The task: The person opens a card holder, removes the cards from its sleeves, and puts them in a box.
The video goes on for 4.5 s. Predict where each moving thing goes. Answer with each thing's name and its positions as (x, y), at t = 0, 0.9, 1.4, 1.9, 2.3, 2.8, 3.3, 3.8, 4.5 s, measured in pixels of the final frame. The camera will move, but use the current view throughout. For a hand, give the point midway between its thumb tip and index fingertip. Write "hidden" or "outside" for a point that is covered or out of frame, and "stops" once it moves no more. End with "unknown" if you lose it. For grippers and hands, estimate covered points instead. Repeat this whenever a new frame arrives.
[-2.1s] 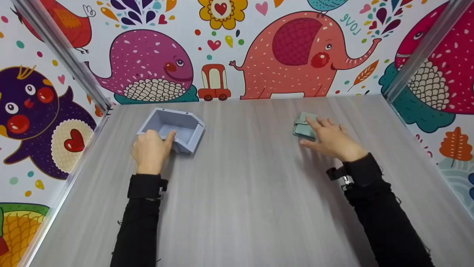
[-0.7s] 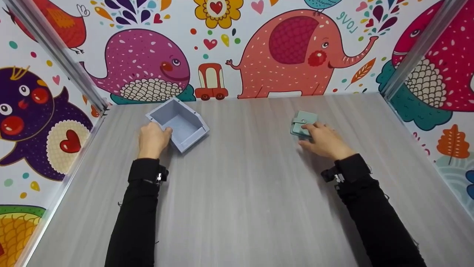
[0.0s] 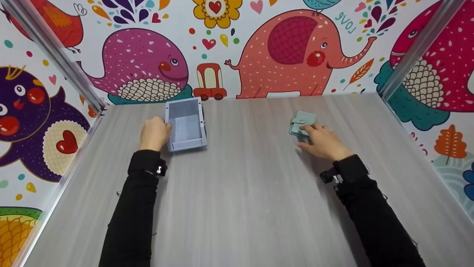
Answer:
mint green card holder: (302, 125) (301, 124) (297, 129) (283, 148) (276, 165) (269, 182) (261, 197) (257, 204) (256, 203)
left hand: (166, 129) (164, 126) (173, 133) (191, 142) (209, 155) (227, 178) (242, 199) (249, 208) (249, 210)
right hand: (298, 140) (303, 128) (299, 133) (284, 152) (277, 169) (270, 186) (261, 201) (256, 209) (258, 206)

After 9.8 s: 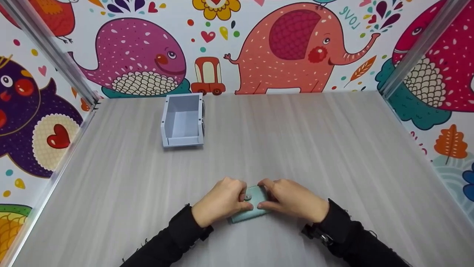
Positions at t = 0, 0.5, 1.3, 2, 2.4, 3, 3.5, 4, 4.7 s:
left hand: (246, 208) (238, 212) (240, 207) (244, 212) stops
right hand: (259, 200) (268, 208) (267, 207) (265, 207) (266, 205) (266, 203) (276, 199) (287, 201) (274, 208)

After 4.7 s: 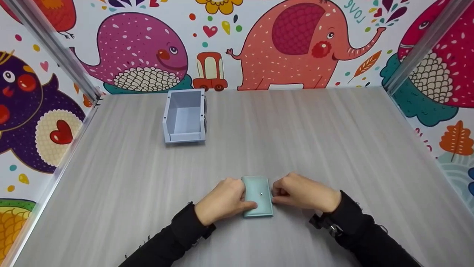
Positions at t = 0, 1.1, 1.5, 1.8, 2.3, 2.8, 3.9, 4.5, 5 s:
mint green card holder: (257, 197) (257, 196) (257, 195) (257, 196) (256, 196) (257, 196) (255, 198) (250, 197) (244, 197)
left hand: (247, 207) (247, 217) (247, 217) (247, 217) (251, 210) (255, 208) (244, 204) (227, 198) (215, 197)
right hand: (277, 204) (273, 205) (274, 204) (273, 203) (269, 202) (264, 200) stops

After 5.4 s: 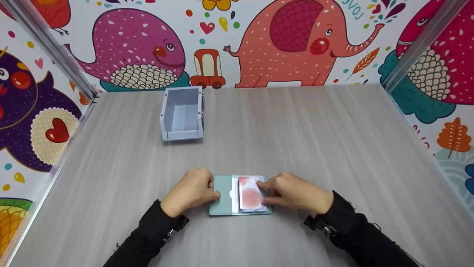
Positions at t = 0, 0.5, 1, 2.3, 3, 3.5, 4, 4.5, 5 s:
left hand: (210, 197) (230, 201) (237, 202) (244, 198) stops

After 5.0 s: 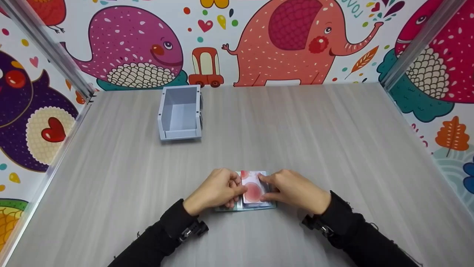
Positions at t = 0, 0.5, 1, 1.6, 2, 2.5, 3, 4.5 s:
white card with red circles: (253, 187) (251, 186) (248, 185) (240, 183) (237, 178) (228, 167) (217, 156) (183, 129)
left hand: (243, 195) (243, 194) (240, 191) (235, 188) (231, 183) (223, 174) (210, 164) (178, 138)

